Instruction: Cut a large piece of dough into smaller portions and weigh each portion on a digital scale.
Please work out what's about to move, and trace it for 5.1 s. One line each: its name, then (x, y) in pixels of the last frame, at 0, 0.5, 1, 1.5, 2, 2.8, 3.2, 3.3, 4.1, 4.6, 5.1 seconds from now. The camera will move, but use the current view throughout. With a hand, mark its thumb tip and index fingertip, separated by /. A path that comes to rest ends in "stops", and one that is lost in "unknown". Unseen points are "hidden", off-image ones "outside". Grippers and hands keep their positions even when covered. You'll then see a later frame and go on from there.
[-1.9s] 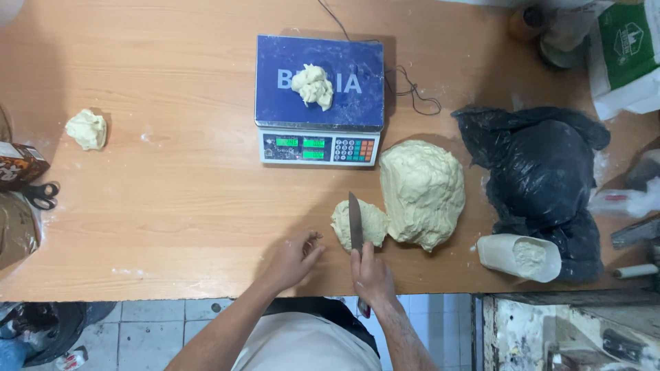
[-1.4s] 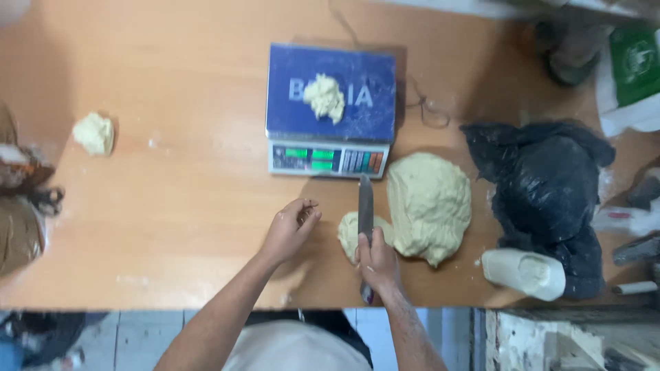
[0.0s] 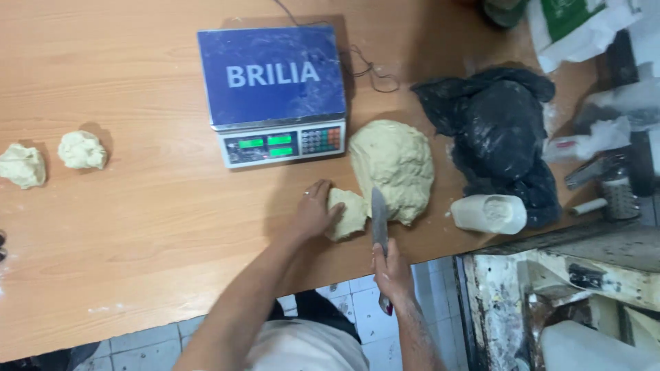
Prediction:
kitchen knife: (381, 241) (384, 245) (338, 229) (355, 261) (330, 249) (342, 246) (319, 245) (320, 242) (312, 237) (345, 245) (367, 256)
flat slab of dough: (345, 213) (353, 221) (343, 219) (333, 227) (343, 219) (351, 220) (351, 220) (351, 220) (351, 220) (352, 227) (343, 233)
smooth oval dough portion: hidden hidden hidden hidden hidden (311, 190) (302, 216) (303, 214) (280, 79) stops
left hand: (340, 205)/(329, 183) (353, 230)/(340, 208) (329, 237)/(325, 216) (315, 242)/(292, 209) (313, 248)/(319, 228) (317, 201)/(308, 173) (303, 223)/(299, 200) (302, 224)/(301, 202) (286, 121)/(272, 86) (325, 234)/(333, 216) (311, 223)/(312, 215)
right hand: (375, 247)/(378, 256) (382, 251)/(385, 252) (348, 244)/(349, 238) (355, 277)/(363, 275) (330, 274)/(337, 262) (337, 256)/(346, 254) (317, 257)/(324, 248) (316, 250)/(324, 241) (308, 238)/(317, 234) (341, 246)/(340, 250) (363, 264)/(361, 266)

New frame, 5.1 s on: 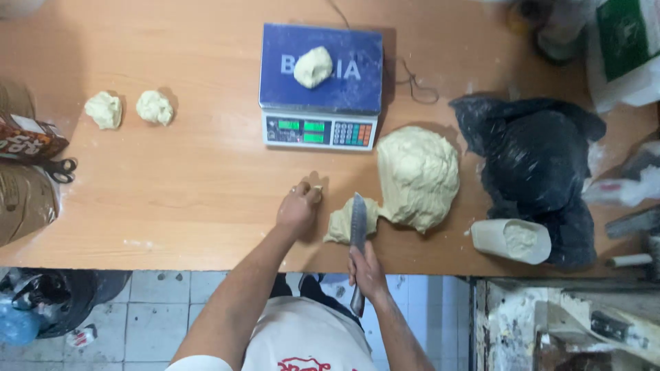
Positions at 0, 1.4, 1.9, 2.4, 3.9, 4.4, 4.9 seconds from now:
kitchen knife: (358, 247) (295, 92) (357, 220) (387, 246) (375, 235) (367, 236) (352, 236)
flat slab of dough: (351, 222) (351, 222) (351, 222) (351, 222) (342, 209) (359, 215) (356, 219)
left hand: (311, 205)/(315, 198) (272, 91)/(262, 96) (324, 203)/(326, 205) (339, 224)/(330, 209) (291, 186)/(290, 164) (340, 232)/(340, 213) (331, 229)/(324, 211)
right hand: (352, 253)/(351, 256) (296, 102)/(305, 103) (351, 221)/(356, 224) (380, 246)/(381, 254) (369, 239)/(379, 237) (377, 253)/(377, 245) (357, 246)/(359, 234)

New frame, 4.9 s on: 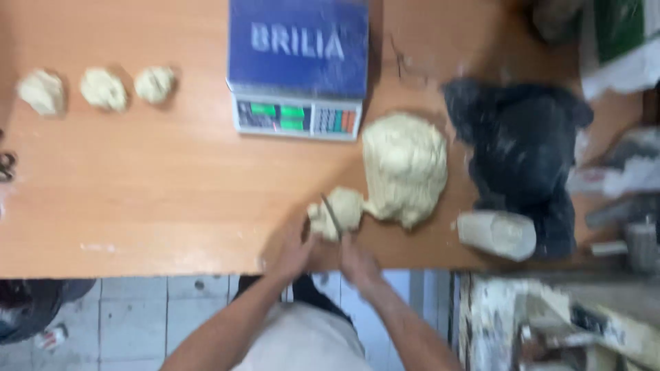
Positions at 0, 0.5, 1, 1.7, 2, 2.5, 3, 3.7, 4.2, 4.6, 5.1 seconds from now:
kitchen knife: (339, 231) (350, 213) (374, 250) (362, 230) (361, 231) (335, 238) (319, 223) (349, 253) (347, 238) (352, 240) (344, 233)
folded dough portion: (321, 221) (283, 127) (298, 48) stops
left hand: (317, 226)/(309, 206) (266, 96)/(282, 98) (274, 36)/(262, 47) (268, 210)/(264, 208) (279, 172)/(278, 167) (313, 211)/(314, 204) (305, 204)/(305, 198) (300, 25)/(288, 25) (296, 121)/(285, 98) (307, 228)/(303, 217) (299, 215)/(298, 203)
right hand: (344, 242)/(347, 228) (339, 220)/(348, 216) (365, 253)/(373, 254) (357, 240)/(367, 228) (357, 238)/(365, 228) (331, 242)/(337, 239) (315, 246)/(325, 234) (343, 259)/(352, 260) (344, 245)/(350, 243) (349, 248)/(354, 247) (340, 237)/(346, 235)

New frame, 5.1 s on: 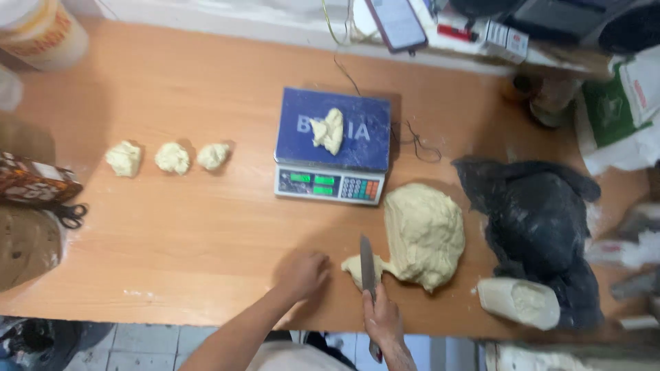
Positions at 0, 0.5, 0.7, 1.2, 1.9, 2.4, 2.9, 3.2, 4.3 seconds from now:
kitchen knife: (369, 289) (348, 291) (346, 294) (364, 284) (367, 265) (366, 224) (321, 173) (305, 193) (336, 259)
folded dough portion: (329, 131) (329, 131) (329, 131) (329, 131) (329, 131) (329, 131) (318, 139) (254, 179) (250, 145)
left hand: (326, 269)/(324, 258) (334, 260)/(334, 255) (333, 258)/(331, 255) (317, 157)/(311, 161) (278, 236)/(265, 227) (278, 191)/(269, 180) (289, 124)/(295, 116) (232, 156)/(246, 154) (247, 151)/(236, 124)
right hand: (366, 292)/(371, 290) (347, 304)/(355, 304) (345, 311)/(353, 307) (357, 288)/(363, 290) (362, 269)/(367, 268) (363, 229)/(364, 237) (318, 175)/(324, 173) (300, 201)/(304, 197) (330, 264)/(332, 272)

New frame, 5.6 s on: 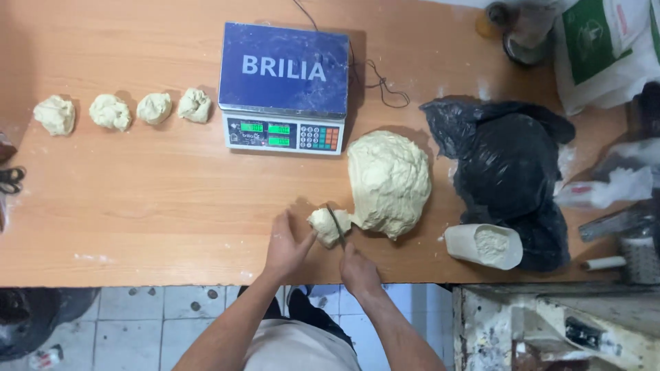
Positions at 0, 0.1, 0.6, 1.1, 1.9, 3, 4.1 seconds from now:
kitchen knife: (342, 239) (332, 243) (333, 245) (298, 237) (264, 214) (326, 222) (321, 257)
oblong dough portion: hidden (313, 229) (287, 181) (281, 175) (262, 212) (269, 82) (269, 82)
left hand: (313, 237)/(285, 209) (299, 230)/(288, 217) (272, 191)/(267, 190) (264, 185)/(280, 173) (243, 211)/(243, 196) (255, 233)/(251, 218) (262, 224)/(264, 213)
right hand: (344, 259)/(349, 254) (331, 259)/(338, 250) (328, 250)/(338, 250) (293, 239)/(303, 242) (262, 236)/(272, 226) (328, 232)/(327, 226) (322, 274)/(330, 263)

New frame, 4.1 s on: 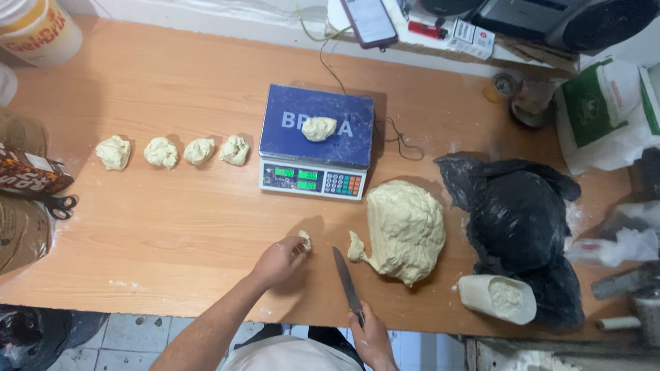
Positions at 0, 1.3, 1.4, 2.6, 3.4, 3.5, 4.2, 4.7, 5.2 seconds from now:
kitchen knife: (352, 295) (294, 278) (290, 270) (350, 282) (316, 288) (314, 286) (363, 286) (364, 289) (325, 277)
small dough scrap: (304, 241) (288, 253) (286, 248) (294, 264) (304, 254) (305, 254) (316, 248) stops
left hand: (302, 256)/(304, 245) (278, 256)/(280, 246) (276, 251)/(275, 249) (275, 249)/(275, 240) (294, 262)/(295, 253) (293, 259)/(296, 249) (324, 138)/(318, 136) (308, 243)/(298, 236) (259, 270)/(256, 266)
right hand: (352, 312)/(359, 303) (295, 293)/(302, 296) (293, 288)/(298, 288) (348, 290)/(355, 293) (316, 300)/(324, 305) (315, 299)/(322, 304) (362, 298)/(369, 296) (363, 301)/(369, 301) (323, 290)/(331, 293)

